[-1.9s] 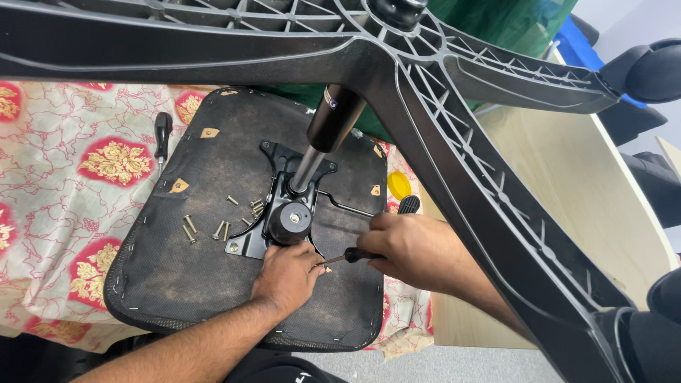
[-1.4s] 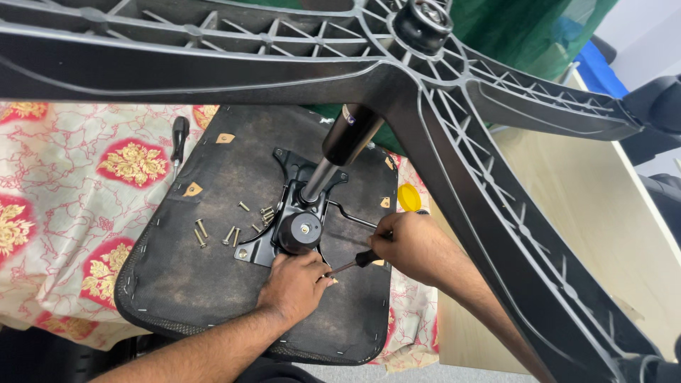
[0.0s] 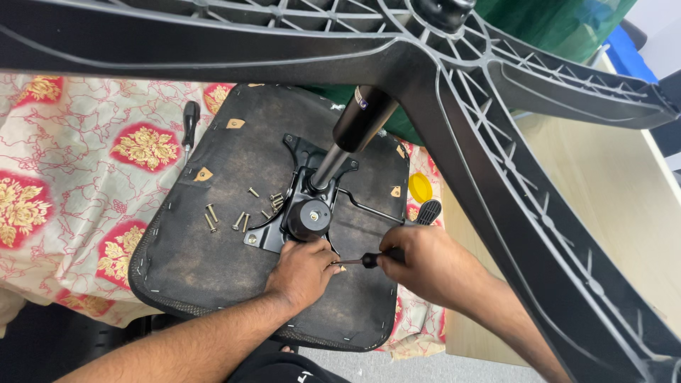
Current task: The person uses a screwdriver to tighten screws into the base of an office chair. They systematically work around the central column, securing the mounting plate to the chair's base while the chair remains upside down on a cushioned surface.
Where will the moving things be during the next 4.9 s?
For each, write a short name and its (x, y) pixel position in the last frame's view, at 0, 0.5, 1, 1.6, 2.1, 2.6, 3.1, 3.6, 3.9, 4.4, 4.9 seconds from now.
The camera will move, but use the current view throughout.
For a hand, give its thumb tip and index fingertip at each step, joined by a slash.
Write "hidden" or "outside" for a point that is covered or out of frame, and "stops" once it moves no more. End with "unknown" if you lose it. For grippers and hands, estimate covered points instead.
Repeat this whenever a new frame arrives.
black-handled screwdriver: (371, 260) (373, 268) (379, 269) (373, 269) (377, 272) (381, 269) (380, 271) (377, 281) (375, 282) (397, 284) (379, 283)
left hand: (339, 273)/(336, 263) (339, 267)/(337, 266) (339, 270)/(337, 264) (339, 268)/(337, 263) (339, 271)/(336, 261) (336, 271)/(337, 262) (339, 269)/(336, 262) (364, 283)/(373, 265) (366, 174)/(428, 196) (349, 46)/(396, 108) (468, 110)/(516, 205)
right hand: (382, 263)/(385, 255) (391, 289)/(396, 268) (393, 267)/(400, 271) (385, 283)/(383, 265) (390, 277)/(391, 268) (401, 263)/(403, 270) (397, 264)/(404, 273) (393, 280)/(395, 284) (392, 283)/(395, 278) (411, 280)/(413, 280) (394, 277)/(397, 280)

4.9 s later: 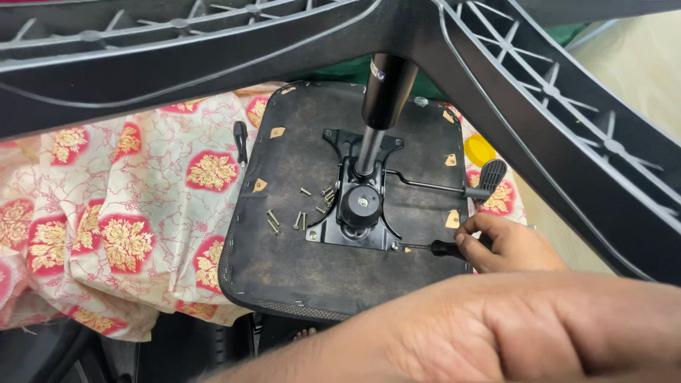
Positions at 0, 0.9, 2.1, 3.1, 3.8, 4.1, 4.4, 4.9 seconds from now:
black-handled screwdriver: (443, 248) (449, 242) (447, 235) (440, 220) (431, 237) (435, 228) (440, 227) (444, 238)
left hand: (380, 48)/(489, 127) (410, 253)/(403, 234) (410, 244)/(403, 234) stops
right hand: (456, 238)/(462, 240) (464, 248)/(470, 233) (465, 249)/(461, 220) (451, 202)/(458, 205) (447, 233)/(452, 231) (452, 224)/(460, 224) (453, 226)/(466, 221) (463, 250)/(465, 239)

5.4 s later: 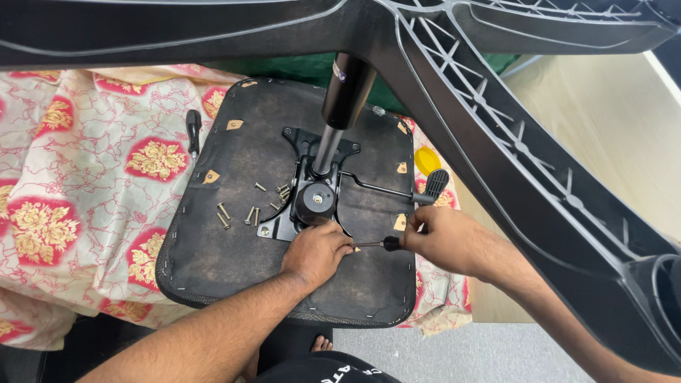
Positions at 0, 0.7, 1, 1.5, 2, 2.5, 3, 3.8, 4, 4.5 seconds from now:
black-handled screwdriver: (392, 244) (386, 236) (389, 239) (378, 239) (383, 242) (383, 239) (369, 243) (374, 233) (377, 230) (381, 237)
right hand: (406, 243)/(414, 233) (402, 224)/(409, 230) (395, 245)/(404, 228) (391, 236)/(399, 234) (401, 262)/(398, 239) (397, 239)/(403, 235) (381, 248)/(393, 246) (387, 234)/(397, 231) (388, 215)/(398, 220) (403, 250)/(401, 234)

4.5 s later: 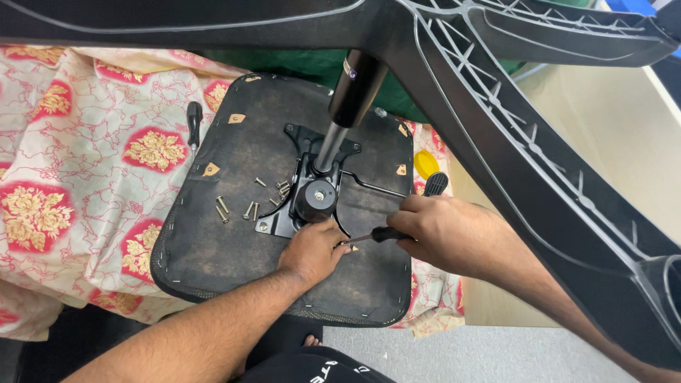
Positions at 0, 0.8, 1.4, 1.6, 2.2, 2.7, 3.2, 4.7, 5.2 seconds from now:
right hand: (403, 248)/(402, 232) (403, 241)/(408, 224) (405, 249)/(415, 232) (419, 262)/(403, 232) (398, 224)/(413, 223) (380, 242)/(389, 236) (397, 248)/(408, 231) (386, 207)/(394, 209) (402, 244)/(401, 223)

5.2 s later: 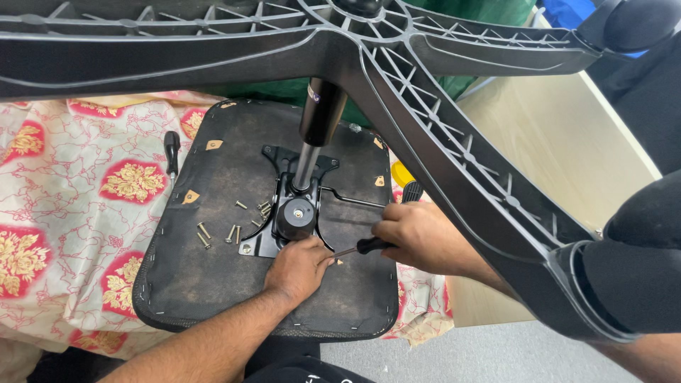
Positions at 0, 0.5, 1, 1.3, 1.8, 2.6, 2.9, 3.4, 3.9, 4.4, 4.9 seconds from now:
black-handled screwdriver: (367, 245) (365, 242) (354, 249) (364, 242) (350, 251) (348, 249) (356, 242) (357, 254) (354, 236) (356, 248) (363, 243)
right hand: (382, 257)/(380, 237) (371, 224)/(387, 238) (369, 254)/(368, 247) (375, 237)/(381, 234) (362, 254)/(369, 247) (356, 247)/(368, 240) (366, 228)/(376, 230) (374, 265)/(369, 249) (357, 224)/(373, 218) (372, 261)/(367, 243) (366, 228)/(384, 232)

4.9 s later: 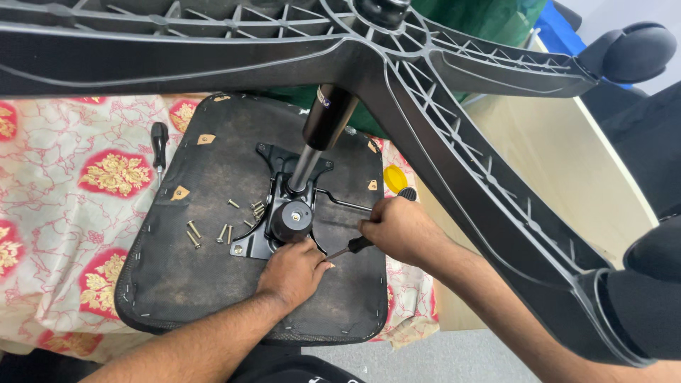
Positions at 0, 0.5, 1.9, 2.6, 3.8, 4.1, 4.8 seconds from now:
black-handled screwdriver: (358, 244) (351, 250) (361, 256) (352, 257) (360, 250) (358, 250) (352, 252)
right hand: (361, 229)/(378, 233) (358, 243)/(370, 243) (379, 271)/(370, 249) (364, 262)/(371, 250) (370, 256)/(373, 237) (368, 258)/(372, 238) (365, 273)/(356, 243)

